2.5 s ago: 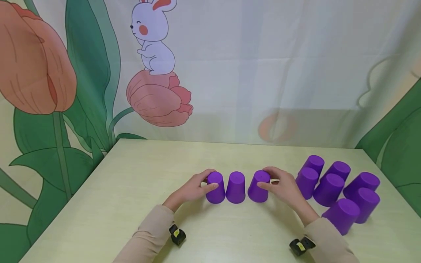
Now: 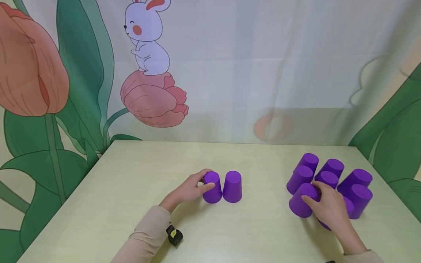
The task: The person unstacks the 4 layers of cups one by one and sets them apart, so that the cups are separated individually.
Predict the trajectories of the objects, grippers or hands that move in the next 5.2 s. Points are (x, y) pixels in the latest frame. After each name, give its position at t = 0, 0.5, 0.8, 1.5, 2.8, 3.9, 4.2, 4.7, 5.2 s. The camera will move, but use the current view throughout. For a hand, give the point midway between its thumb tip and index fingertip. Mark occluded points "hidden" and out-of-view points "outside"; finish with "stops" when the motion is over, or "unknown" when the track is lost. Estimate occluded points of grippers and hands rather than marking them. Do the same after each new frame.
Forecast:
purple plastic cup: (232, 186) (232, 186) (232, 186) (232, 186) (245, 188) (276, 187) stops
purple plastic cup: (212, 187) (212, 187) (212, 187) (212, 187) (212, 187) (212, 187) (213, 186) (225, 174) (244, 163)
left hand: (215, 175) (215, 175) (215, 175) (215, 175) (215, 175) (215, 175) (216, 174) (226, 163) (244, 154)
right hand: (300, 184) (292, 175) (280, 171) (241, 170) (242, 175) (274, 174) stops

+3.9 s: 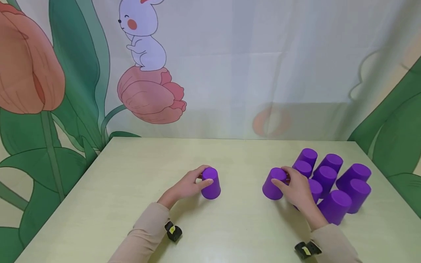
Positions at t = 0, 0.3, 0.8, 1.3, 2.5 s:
purple plastic cup: (210, 183) (211, 182) (223, 170) (242, 160) hidden
left hand: (213, 171) (214, 170) (224, 159) (242, 150) unknown

